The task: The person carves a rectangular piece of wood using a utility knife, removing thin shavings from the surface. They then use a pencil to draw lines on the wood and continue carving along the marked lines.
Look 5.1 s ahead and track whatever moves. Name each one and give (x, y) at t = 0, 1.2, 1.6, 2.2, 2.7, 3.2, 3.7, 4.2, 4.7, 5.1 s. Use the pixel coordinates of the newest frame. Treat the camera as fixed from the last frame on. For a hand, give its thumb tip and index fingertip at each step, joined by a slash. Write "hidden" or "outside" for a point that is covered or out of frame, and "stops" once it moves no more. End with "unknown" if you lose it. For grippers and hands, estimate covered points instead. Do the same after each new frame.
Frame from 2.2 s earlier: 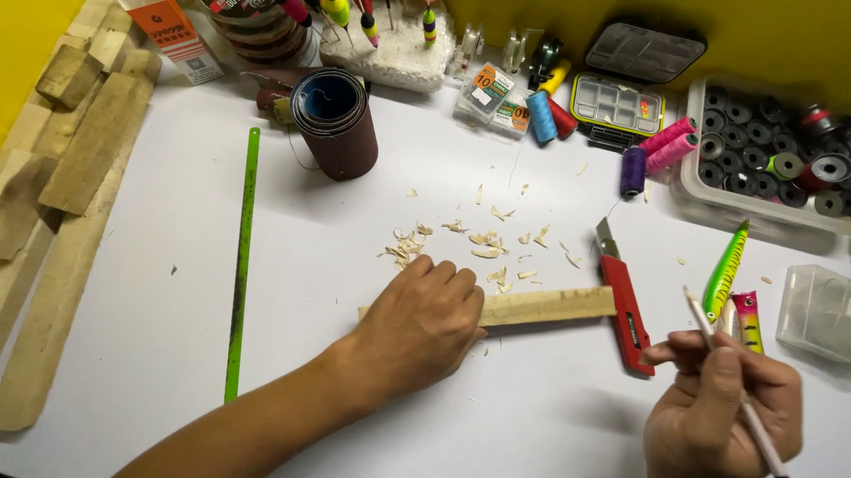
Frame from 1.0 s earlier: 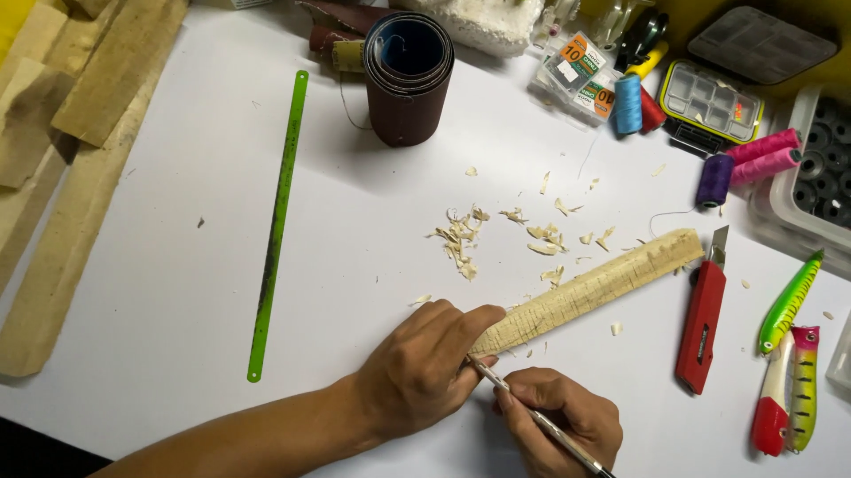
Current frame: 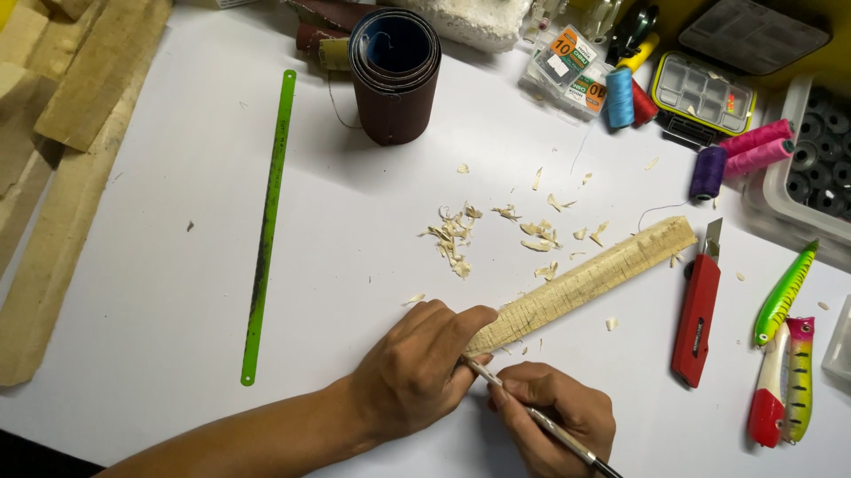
light wooden stick: (569, 291) (575, 285) (575, 286) (575, 286) (575, 286) (574, 284) (584, 277) (577, 276) (584, 276) (588, 283)
white pencil with black end: (540, 418) (578, 404) (576, 410) (581, 407) (561, 406) (575, 412) (637, 395) (616, 388) (609, 389) (624, 393)
left hand: (477, 342)/(489, 320) (488, 343)/(487, 318) (490, 345)/(490, 317) (491, 346)/(488, 319) (493, 347)/(489, 318) (491, 347)/(488, 320) (478, 328)/(481, 307) (469, 319)/(474, 297) (478, 329)/(485, 311) (478, 327)/(488, 313)
right hand: (499, 391)/(509, 401) (548, 361)/(550, 377) (548, 364)/(553, 386) (553, 361)/(557, 383) (533, 367)/(541, 383) (544, 364)/(553, 392) (616, 364)/(622, 373) (587, 351)/(592, 366) (583, 357)/(584, 360) (595, 354)/(598, 364)

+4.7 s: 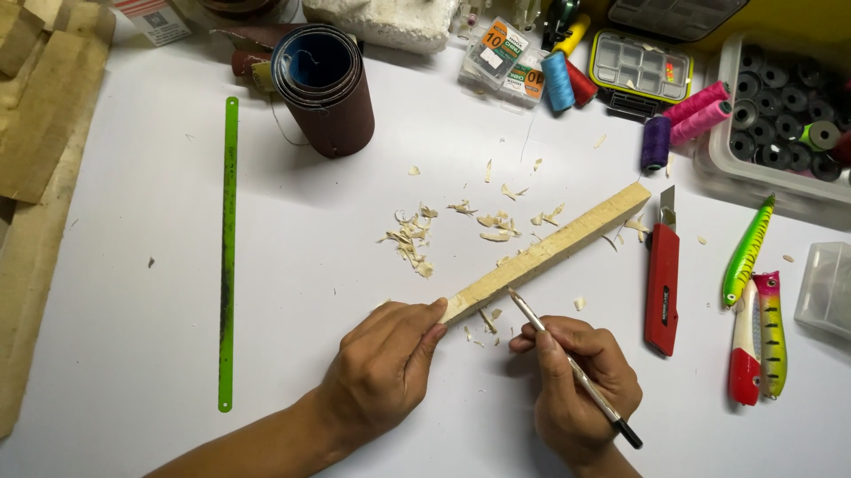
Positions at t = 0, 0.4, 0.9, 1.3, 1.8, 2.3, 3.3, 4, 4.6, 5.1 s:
white pencil with black end: (574, 368) (588, 369) (586, 387) (581, 377) (571, 370) (571, 389) (529, 379) (554, 364) (559, 364) (548, 384)
left hand: (436, 325)/(441, 307) (437, 323)/(443, 309) (432, 317)/(439, 311) (428, 325)/(442, 320) (424, 321)/(439, 321) (434, 324)/(446, 322) (441, 332)/(438, 330) stops
right hand: (548, 339)/(549, 342) (558, 335)/(562, 344) (554, 347)/(557, 359) (549, 341)/(553, 346) (540, 335)/(541, 342) (539, 346)/(541, 354) (499, 354)/(498, 349) (526, 335)/(527, 340) (532, 334)/(530, 342) (514, 358)/(517, 366)

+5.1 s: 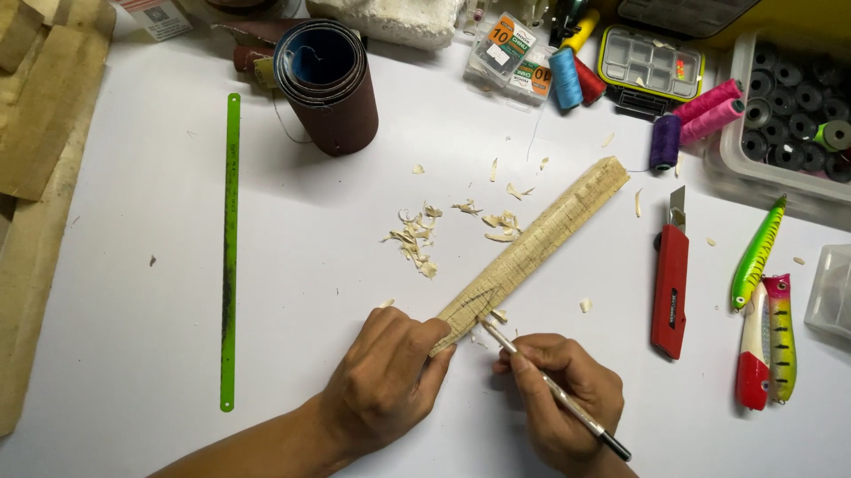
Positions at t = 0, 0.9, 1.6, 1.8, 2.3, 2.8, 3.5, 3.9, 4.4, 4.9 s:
light wooden stick: (525, 254) (524, 255) (527, 254) (526, 252) (525, 255) (526, 255) (527, 255) (528, 257) (507, 262) (524, 341)
white pencil with black end: (553, 388) (547, 375) (515, 403) (509, 412) (540, 396) (532, 410) (563, 377) (595, 360) (568, 318) (564, 322)
left hand: (445, 336)/(440, 335) (445, 336)/(443, 340) (431, 335)/(443, 335) (429, 336)/(440, 337) (445, 333)/(440, 337) (440, 335)/(440, 338) (446, 336)/(441, 336) (443, 333)/(439, 317) (397, 313)/(375, 302) (406, 342)/(370, 305)
right hand: (519, 361)/(522, 369) (517, 350)/(516, 352) (482, 384)/(478, 376) (475, 393)/(473, 393) (507, 369)/(509, 379) (494, 381)/(497, 392) (535, 345)/(533, 357) (570, 325)/(574, 319) (579, 323)/(560, 290) (593, 338)/(600, 298)

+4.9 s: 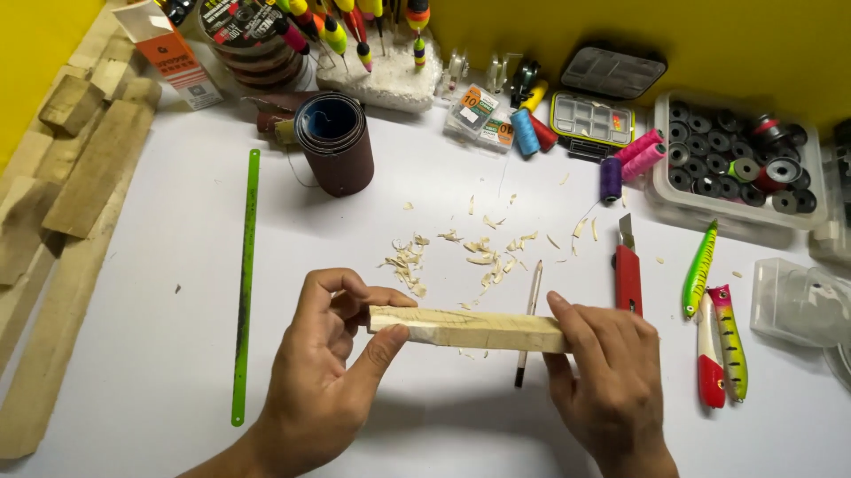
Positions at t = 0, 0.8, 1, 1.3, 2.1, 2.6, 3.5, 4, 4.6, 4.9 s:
light wooden stick: (495, 332) (435, 376) (444, 378) (433, 377) (437, 364) stops
red utility knife: (628, 279) (620, 277) (625, 278) (603, 286) (508, 344) (507, 320) (495, 344) stops
left hand: (398, 331)/(370, 302) (451, 320)/(484, 328) (461, 325)/(478, 360) (463, 322)/(481, 330) (479, 336)/(484, 297) (474, 336)/(471, 319) (473, 326)/(483, 295) (477, 335)/(476, 314) (468, 333)/(477, 332) (470, 324)/(479, 315)
right hand: (554, 333)/(556, 298) (578, 303)/(632, 272) (601, 290)/(644, 258) (593, 307)/(595, 271) (492, 351)/(490, 303) (491, 321)/(501, 284) (479, 348)/(481, 306) (482, 353)/(480, 309) (482, 353)/(482, 307) (479, 345)/(485, 302)

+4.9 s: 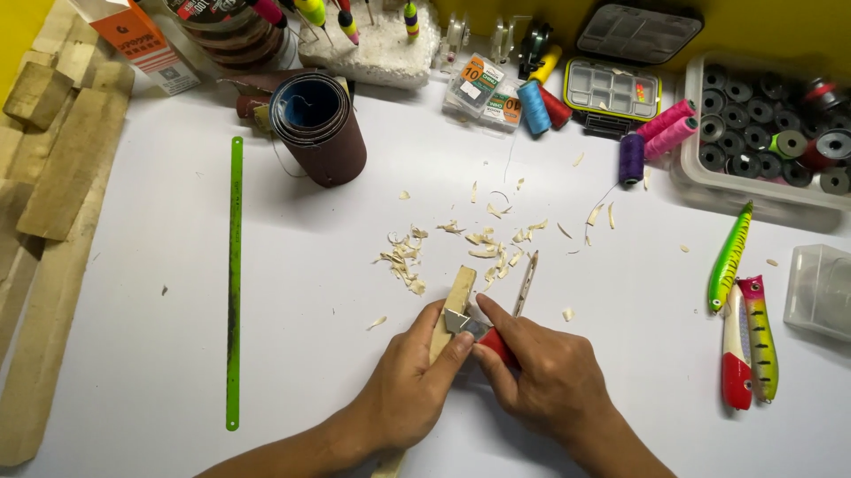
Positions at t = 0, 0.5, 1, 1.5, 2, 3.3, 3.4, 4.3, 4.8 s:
red utility knife: (496, 344) (499, 340) (503, 321) (523, 322) (503, 345) (502, 343) (495, 341) (499, 339) (511, 314)
left hand: (467, 330)/(479, 317) (464, 339)/(465, 345) (463, 352)/(468, 330) (458, 342)/(452, 342) (483, 362)/(488, 331) (473, 342)/(477, 338) (470, 335)/(452, 354) (468, 336)/(464, 335) (476, 340)/(439, 362)
right hand: (479, 347)/(485, 301) (480, 347)/(488, 297) (489, 323)/(501, 280) (512, 322)/(514, 278) (487, 350)/(492, 296) (485, 350)/(492, 296) (480, 345)/(488, 293) (483, 342)/(487, 292) (496, 311)/(512, 267)

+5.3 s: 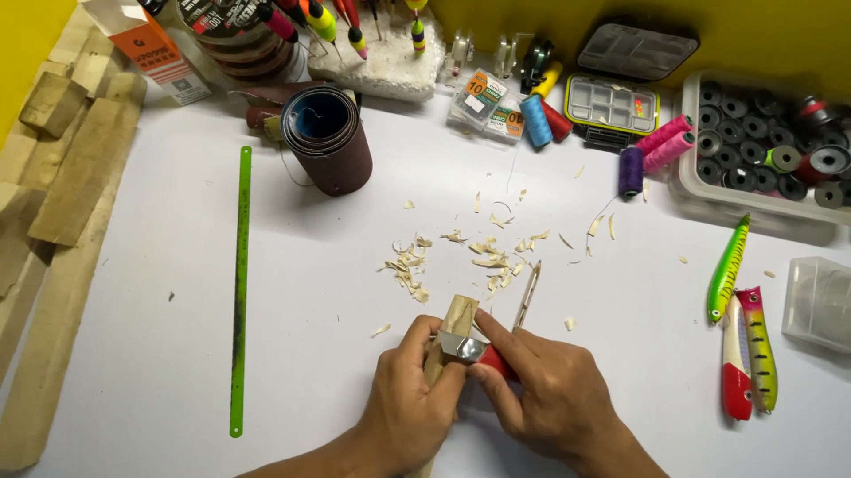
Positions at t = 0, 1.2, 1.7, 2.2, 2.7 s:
left hand: (457, 361)/(458, 356) (465, 348)/(472, 317) (468, 354)/(476, 304) (463, 337)/(464, 327) (471, 364)/(484, 317)

